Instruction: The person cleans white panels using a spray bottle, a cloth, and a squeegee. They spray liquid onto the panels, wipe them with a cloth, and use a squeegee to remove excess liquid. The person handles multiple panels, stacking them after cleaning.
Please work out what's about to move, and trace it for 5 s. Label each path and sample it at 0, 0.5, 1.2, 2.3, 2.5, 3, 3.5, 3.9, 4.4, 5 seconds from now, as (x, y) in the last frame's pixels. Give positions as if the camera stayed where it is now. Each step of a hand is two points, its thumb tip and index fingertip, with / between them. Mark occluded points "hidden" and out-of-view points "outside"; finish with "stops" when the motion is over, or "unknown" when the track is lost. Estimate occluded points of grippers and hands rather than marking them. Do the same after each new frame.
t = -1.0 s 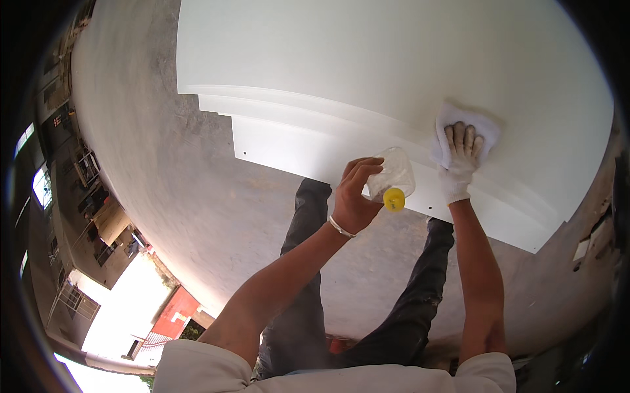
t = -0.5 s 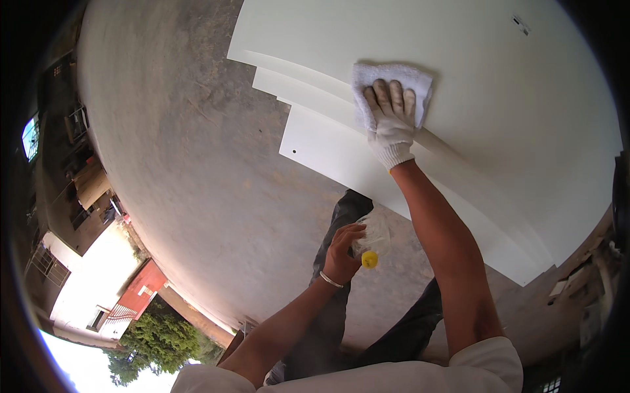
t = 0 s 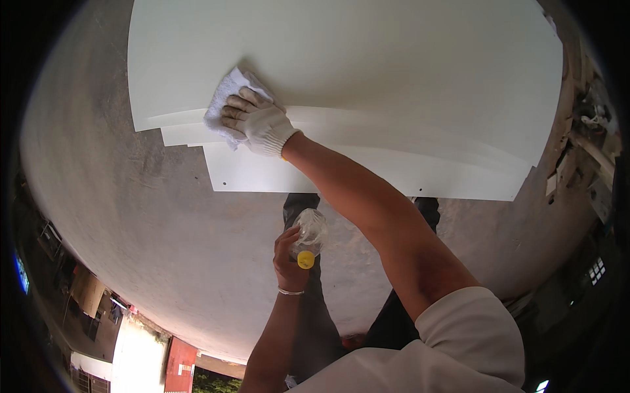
clear plastic bottle with yellow cap: (309, 235) (410, 233) (535, 256) hidden hidden hidden (558, 44) (557, 44) (562, 46) (570, 49)
white wiping cloth: (237, 105) (504, 145) (499, 282) (578, 202) (586, 187) (591, 128) (562, 45) (565, 53) (569, 50) (569, 50)
large white panel: (345, 44) (345, 44) (345, 44) (345, 44) (345, 44) (345, 44) (345, 44) (345, 44) (345, 44) (488, 66)
left hand: (310, 246)/(300, 234) (391, 242)/(394, 227) (518, 253)/(528, 244) (572, 195)/(573, 189) (579, 190)/(580, 183) (570, 152)/(566, 147) (562, 147)/(558, 149) (580, 109)/(576, 109) (561, 77)/(552, 59) (514, 164)/(504, 177)
right hand: (237, 127)/(225, 118) (493, 156)/(497, 140) (503, 293)/(503, 283) (589, 205)/(587, 194) (593, 197)/(594, 186) (592, 132)/(592, 123) (564, 49)/(562, 43) (566, 52)/(562, 44) (560, 42)/(553, 28) (542, 35)/(535, 30)

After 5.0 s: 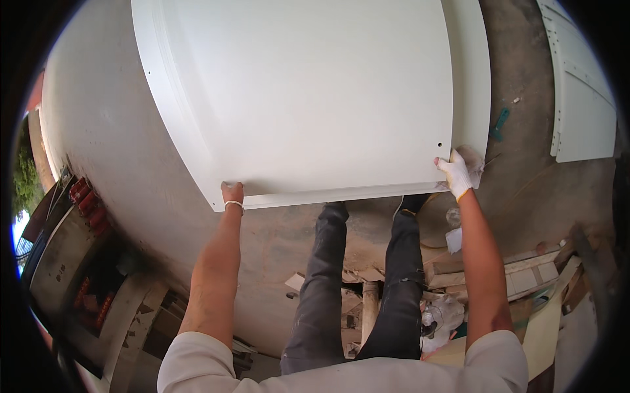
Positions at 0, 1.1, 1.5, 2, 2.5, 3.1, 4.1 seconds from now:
large white panel: (310, 79) (415, 61) (438, 91) (451, 103) (498, 83) (61, 280) (255, 130)
left hand: (241, 184)/(225, 182) (315, 237)/(299, 225) (300, 236)/(283, 222) (305, 223)/(284, 206) (385, 255)/(367, 224) (274, 387)/(249, 357) (231, 209)/(237, 222)
right hand: (433, 155)/(435, 149) (497, 231)/(501, 219) (477, 268)/(482, 259) (472, 301)/(476, 295) (465, 365)/(483, 349) (273, 377)/(290, 369) (396, 214)/(428, 203)

